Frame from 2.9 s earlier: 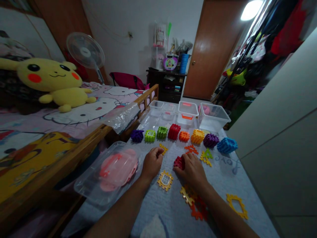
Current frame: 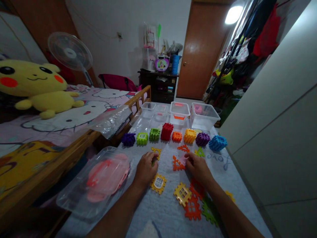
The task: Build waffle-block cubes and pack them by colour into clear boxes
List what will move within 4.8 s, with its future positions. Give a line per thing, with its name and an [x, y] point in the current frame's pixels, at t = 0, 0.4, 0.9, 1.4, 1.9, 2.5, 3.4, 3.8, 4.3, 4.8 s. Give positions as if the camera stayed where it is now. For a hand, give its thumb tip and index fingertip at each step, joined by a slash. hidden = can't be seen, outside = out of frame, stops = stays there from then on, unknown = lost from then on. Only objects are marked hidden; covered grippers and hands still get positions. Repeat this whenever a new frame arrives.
orange waffle triangle: [184, 149] [184, 149] [183, 149] [180, 161] [184, 161] [183, 160] [179, 162] [176, 162] [179, 161] [179, 159]
right hand: [187, 160]/[184, 159] [189, 156]/[186, 156] [186, 151]/[186, 145] [184, 160]/[182, 162] [192, 158]/[187, 159] [187, 160]/[184, 158] [185, 164]/[178, 159] [184, 164]/[176, 158] [181, 165]/[177, 159] [181, 162]/[180, 158]

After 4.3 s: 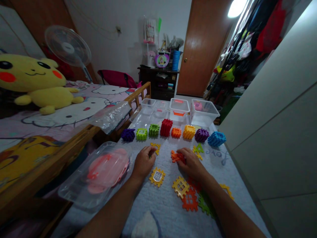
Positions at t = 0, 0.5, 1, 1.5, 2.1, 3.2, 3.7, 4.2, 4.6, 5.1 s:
yellow four-pane waffle square: [181, 187] [181, 187] [181, 187] [181, 187] [181, 187] [177, 186] [170, 177] stops
orange four-pane waffle square: [190, 201] [190, 201] [190, 201] [190, 201] [190, 201] hidden [183, 193] [191, 174] [193, 174] [187, 177]
orange waffle square: [193, 185] [193, 185] [193, 185] [193, 185] [193, 185] [193, 185] [193, 185] [193, 185] [193, 185] [193, 170]
right hand: [180, 160]/[176, 154] [180, 157]/[179, 153] [183, 158]/[179, 152] [190, 155]/[185, 148] [199, 175]/[192, 172] [184, 197]/[181, 194] [179, 202]/[177, 187] [193, 176]/[187, 174] [193, 172]/[188, 170] [194, 174]/[186, 168]

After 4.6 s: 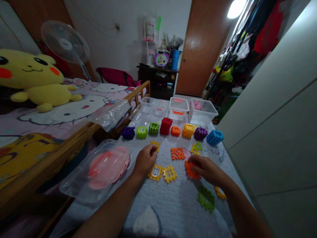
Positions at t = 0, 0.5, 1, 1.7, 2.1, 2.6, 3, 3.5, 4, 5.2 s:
orange four-pane waffle square: [192, 171] [186, 174] [184, 172] [184, 172] [184, 174] [184, 173] [183, 132] [175, 128] stops
orange waffle square: [191, 167] [192, 166] [195, 161] [192, 163] [185, 172] [184, 171] [183, 130] [175, 127] stops
yellow waffle triangle: [156, 145] [156, 145] [156, 145] [156, 145] [156, 145] [156, 145] [156, 145] [156, 145] [156, 145] [161, 151]
yellow waffle triangle: [195, 151] [195, 151] [195, 151] [195, 151] [195, 151] [195, 151] [195, 151] [195, 151] [195, 151] [190, 155]
left hand: [155, 153]/[159, 150] [154, 152]/[158, 149] [155, 152]/[158, 149] [154, 151]/[156, 148] [153, 151]/[156, 148] [153, 151]/[156, 148] [153, 151]/[156, 148] [153, 151]/[156, 148] [150, 150]/[152, 144] [158, 156]/[160, 150]
right hand: [192, 169]/[187, 167] [193, 171]/[186, 165] [199, 159]/[195, 152] [195, 170]/[186, 158] [190, 178]/[178, 171] [187, 177]/[181, 171] [181, 137]/[180, 130] [174, 135]/[175, 127] [190, 138]/[187, 129] [196, 160]/[191, 156]

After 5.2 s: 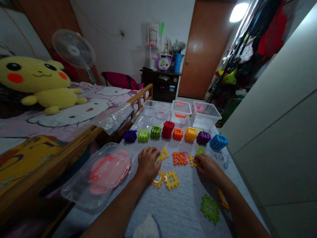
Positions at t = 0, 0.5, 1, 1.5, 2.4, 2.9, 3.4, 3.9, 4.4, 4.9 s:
yellow four-pane waffle square: [171, 180] [171, 180] [171, 180] [171, 180] [173, 175] [176, 175] [176, 176] [175, 176] [195, 130] [192, 129]
yellow waffle square with white window: [158, 178] [158, 178] [158, 178] [158, 178] [167, 174] [175, 177] [175, 177] [174, 177] [194, 131] [192, 131]
left hand: [160, 161]/[162, 155] [159, 159]/[160, 158] [160, 155]/[162, 155] [152, 150]/[155, 146] [154, 150]/[156, 149] [155, 152]/[156, 149] stops
right hand: [199, 166]/[194, 161] [195, 165]/[190, 159] [200, 165]/[194, 161] [175, 186]/[170, 178] [174, 173]/[168, 169] [179, 170]/[174, 168] [176, 185]/[173, 170] [175, 185]/[174, 174] [192, 133]/[193, 127] [194, 132]/[194, 124]

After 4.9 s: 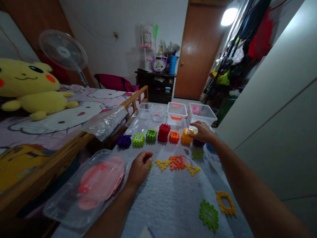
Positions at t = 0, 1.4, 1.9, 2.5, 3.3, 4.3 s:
green waffle square: [209, 216] [209, 216] [209, 216] [209, 216] [209, 216] [180, 190]
yellow open waffle frame: [226, 203] [193, 185] [191, 185] [190, 130] stops
left hand: [152, 158]/[152, 155] [153, 159]/[153, 155] [152, 159]/[153, 156] [151, 158]/[152, 155] [150, 154]/[151, 154] [148, 151]/[151, 154]
right hand: [190, 134]/[190, 126] [192, 185]/[187, 175] [194, 193]/[191, 183] [192, 134]/[189, 127] [209, 193]/[210, 189] [185, 189]/[185, 180]

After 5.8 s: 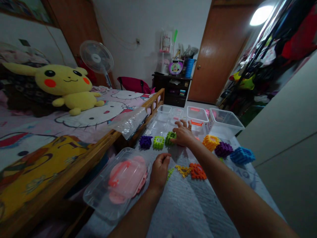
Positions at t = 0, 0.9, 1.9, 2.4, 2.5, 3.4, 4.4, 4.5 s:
yellow waffle triangle: [183, 171] [183, 171] [193, 180] [196, 191] [196, 187] [192, 188] stops
yellow waffle triangle: hidden [214, 181] [218, 179] [208, 182] [208, 181] [200, 201] [196, 193] [197, 191]
right hand: [171, 141]/[173, 134] [211, 180]/[205, 173] [218, 186]/[215, 177] [212, 192]/[204, 177] [212, 190]/[206, 176] [206, 198]/[194, 196] [200, 197]/[192, 184] [200, 197]/[194, 182]

